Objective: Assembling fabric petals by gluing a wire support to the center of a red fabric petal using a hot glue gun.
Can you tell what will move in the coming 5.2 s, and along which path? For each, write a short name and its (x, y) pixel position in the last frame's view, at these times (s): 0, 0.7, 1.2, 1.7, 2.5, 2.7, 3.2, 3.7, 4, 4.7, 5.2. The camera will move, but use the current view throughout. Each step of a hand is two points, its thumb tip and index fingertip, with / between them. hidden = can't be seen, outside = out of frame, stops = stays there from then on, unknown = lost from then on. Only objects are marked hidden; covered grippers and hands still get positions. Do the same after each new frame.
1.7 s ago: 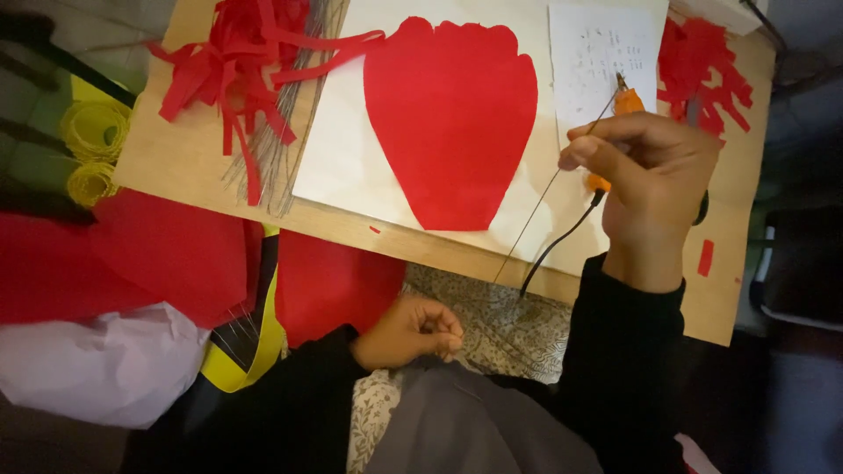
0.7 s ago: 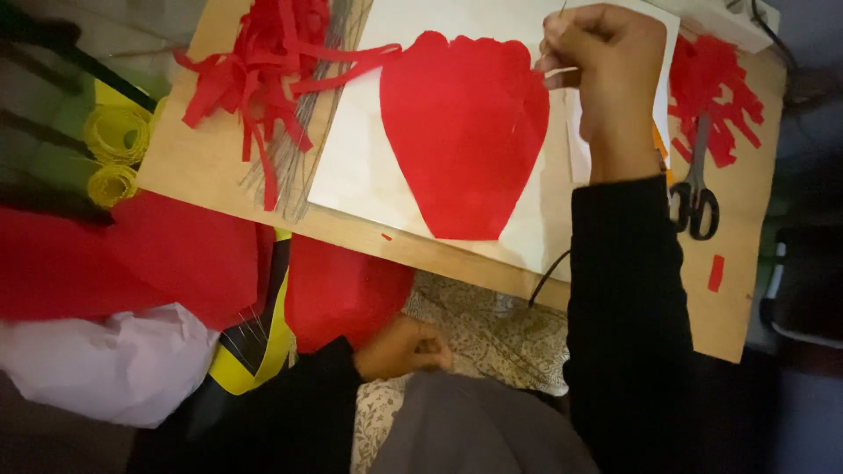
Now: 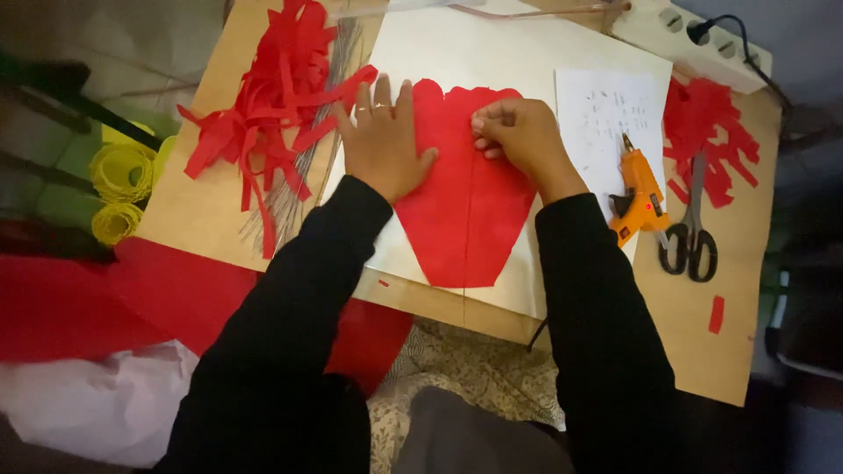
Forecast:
thin metal wire: (469, 217) (460, 233) stops
orange hot glue gun: (641, 188) (641, 188) (641, 188) (639, 194) (551, 126) (538, 119) (531, 120) (525, 117) (519, 116) stops
left hand: (437, 145)/(404, 80) (471, 192)/(475, 167) (470, 201)/(473, 161) (468, 207)/(471, 168) (467, 215)/(471, 169) (469, 217)/(471, 170) (465, 218)/(467, 174) (466, 217)/(468, 172) (469, 214)/(470, 162) (468, 214)/(466, 168) (469, 214)/(468, 161)
right hand: (477, 122)/(472, 124) (508, 93)/(516, 92) (622, 218)/(615, 258) (622, 233)/(625, 243) (541, 147)/(534, 143) (540, 128)/(534, 153) (532, 122)/(513, 147) (526, 123)/(508, 149) (519, 121)/(504, 152) (522, 124)/(511, 158) (517, 124)/(508, 158)

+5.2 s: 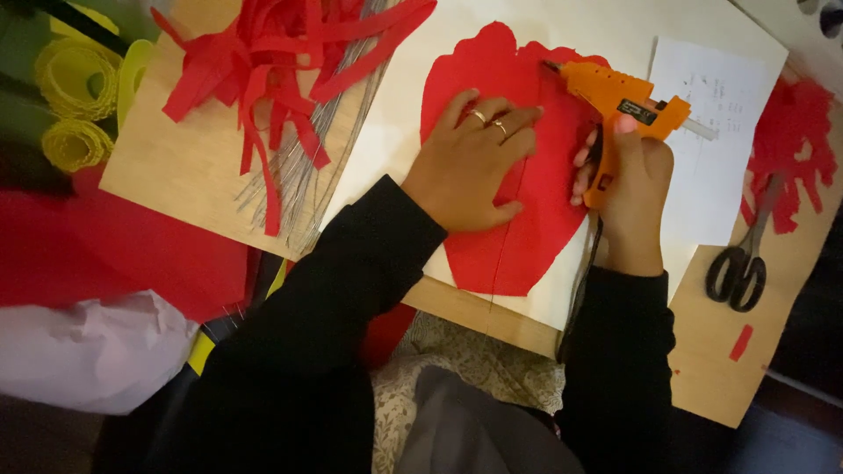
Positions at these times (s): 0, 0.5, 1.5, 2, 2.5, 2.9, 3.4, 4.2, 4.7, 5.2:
orange hot glue gun: (623, 104) (623, 105) (625, 114) (624, 115) (624, 116) (744, 133) (702, 152) stops
long red fabric strip: (402, 26) (402, 26) (402, 26) (402, 26) (402, 26) (402, 26) (402, 26) (335, 52) (437, 88) (582, 159)
left hand: (518, 205)/(531, 139) (516, 207)/(530, 141) (518, 205)/(526, 147) (518, 204)/(528, 145) (519, 204)/(533, 137) (519, 199)/(529, 144) (521, 202)/(527, 144) (537, 171)/(553, 99) (519, 201)/(532, 132) (517, 203)/(526, 143)
right hand: (626, 114)/(587, 148) (625, 116)/(589, 149) (623, 125)/(593, 157) (617, 127)/(592, 162) (616, 129)/(591, 166) (765, 146)/(735, 139) (502, 59)/(509, 50) (338, 57)/(345, 15) (493, 73)/(544, 61) (575, 152)/(606, 125)

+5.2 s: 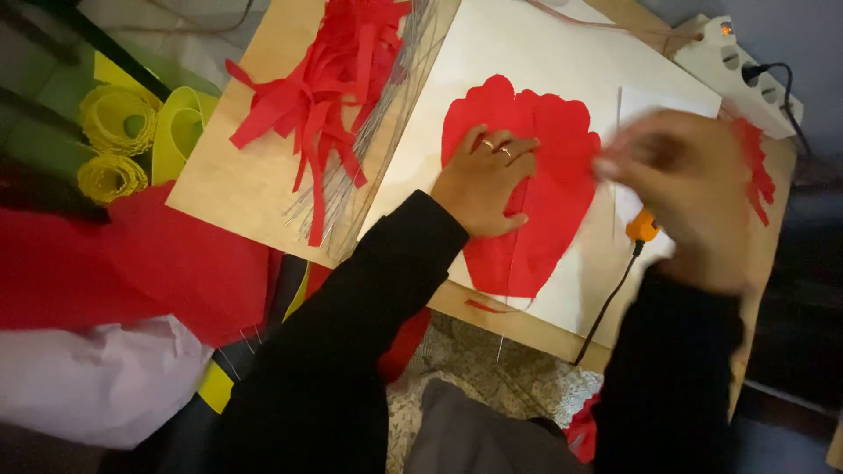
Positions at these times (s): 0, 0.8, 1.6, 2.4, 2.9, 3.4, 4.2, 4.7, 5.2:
long red fabric strip: (580, 178) (528, 203) (528, 206) (531, 203) stops
right hand: (577, 170)/(597, 150) (541, 116)/(547, 88) (540, 134)/(539, 122) (552, 123)/(537, 111) (549, 112)/(541, 112) (570, 121)/(543, 99) (551, 136)/(536, 124) (534, 120)/(535, 121) (560, 109)/(549, 102)

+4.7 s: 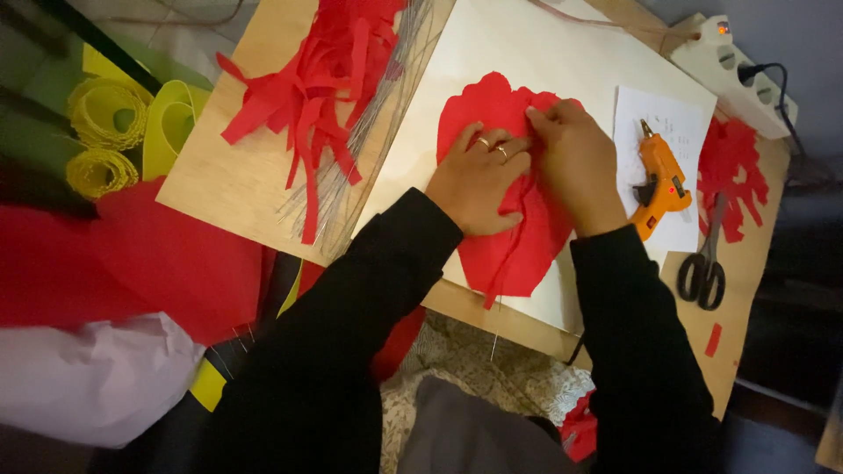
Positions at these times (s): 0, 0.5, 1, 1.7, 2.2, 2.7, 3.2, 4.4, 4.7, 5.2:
orange hot glue gun: (663, 175) (663, 175) (663, 175) hidden hidden (666, 180) (695, 183) (600, 152) stops
long red fabric strip: (523, 201) (530, 201) (560, 211) (678, 52) (649, 4) (569, 67) stops
left hand: (519, 218)/(521, 172) (519, 222)/(522, 173) (524, 146)/(538, 114) (539, 181)/(548, 110) (529, 184)/(549, 107) (533, 179)/(545, 98) (528, 179)/(547, 96) (526, 191)/(543, 95) stops
right hand: (528, 120)/(529, 120) (555, 108)/(543, 100) (527, 199)/(546, 207) (627, 58)/(617, 66) (648, 46)/(652, 29) (645, 202)/(652, 236) (670, 219)/(665, 222) (595, 168)/(577, 176) stops

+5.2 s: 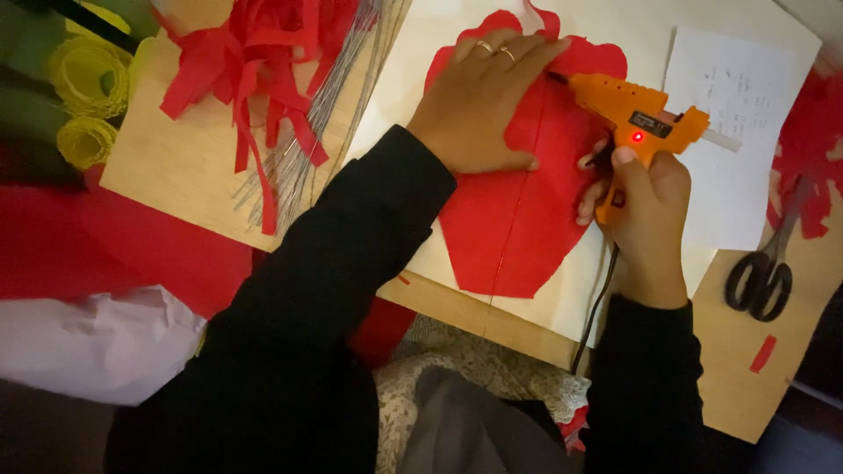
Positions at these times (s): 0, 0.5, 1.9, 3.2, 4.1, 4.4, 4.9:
right hand: (620, 148)/(599, 157) (619, 154)/(601, 165) (620, 159)/(597, 176) (619, 156)/(596, 175) (619, 155)/(596, 175) (617, 156)/(595, 176) (617, 158)/(592, 181)

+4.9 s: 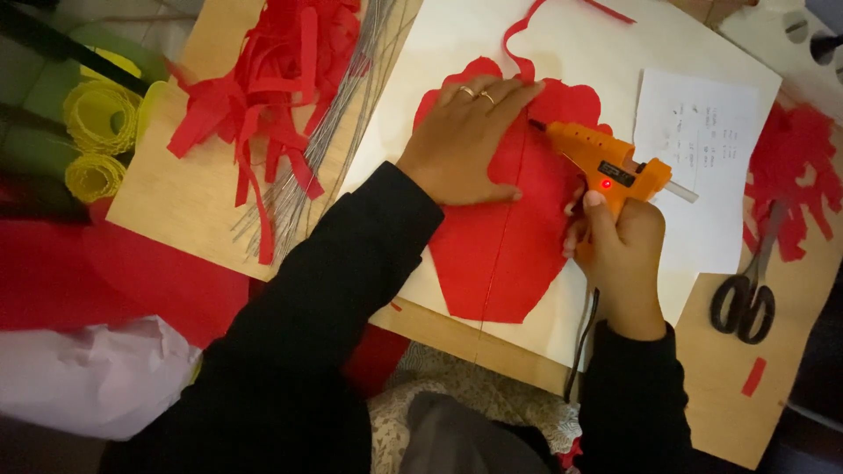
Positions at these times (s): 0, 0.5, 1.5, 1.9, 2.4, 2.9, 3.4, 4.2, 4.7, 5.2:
right hand: (593, 189)/(573, 210) (591, 191)/(567, 224) (594, 195)/(570, 231) (593, 194)/(575, 218) (593, 193)/(573, 214) (593, 194)/(577, 221) (595, 196)/(578, 219) (595, 198)/(581, 227) (591, 200)/(576, 225) (588, 201)/(574, 233)

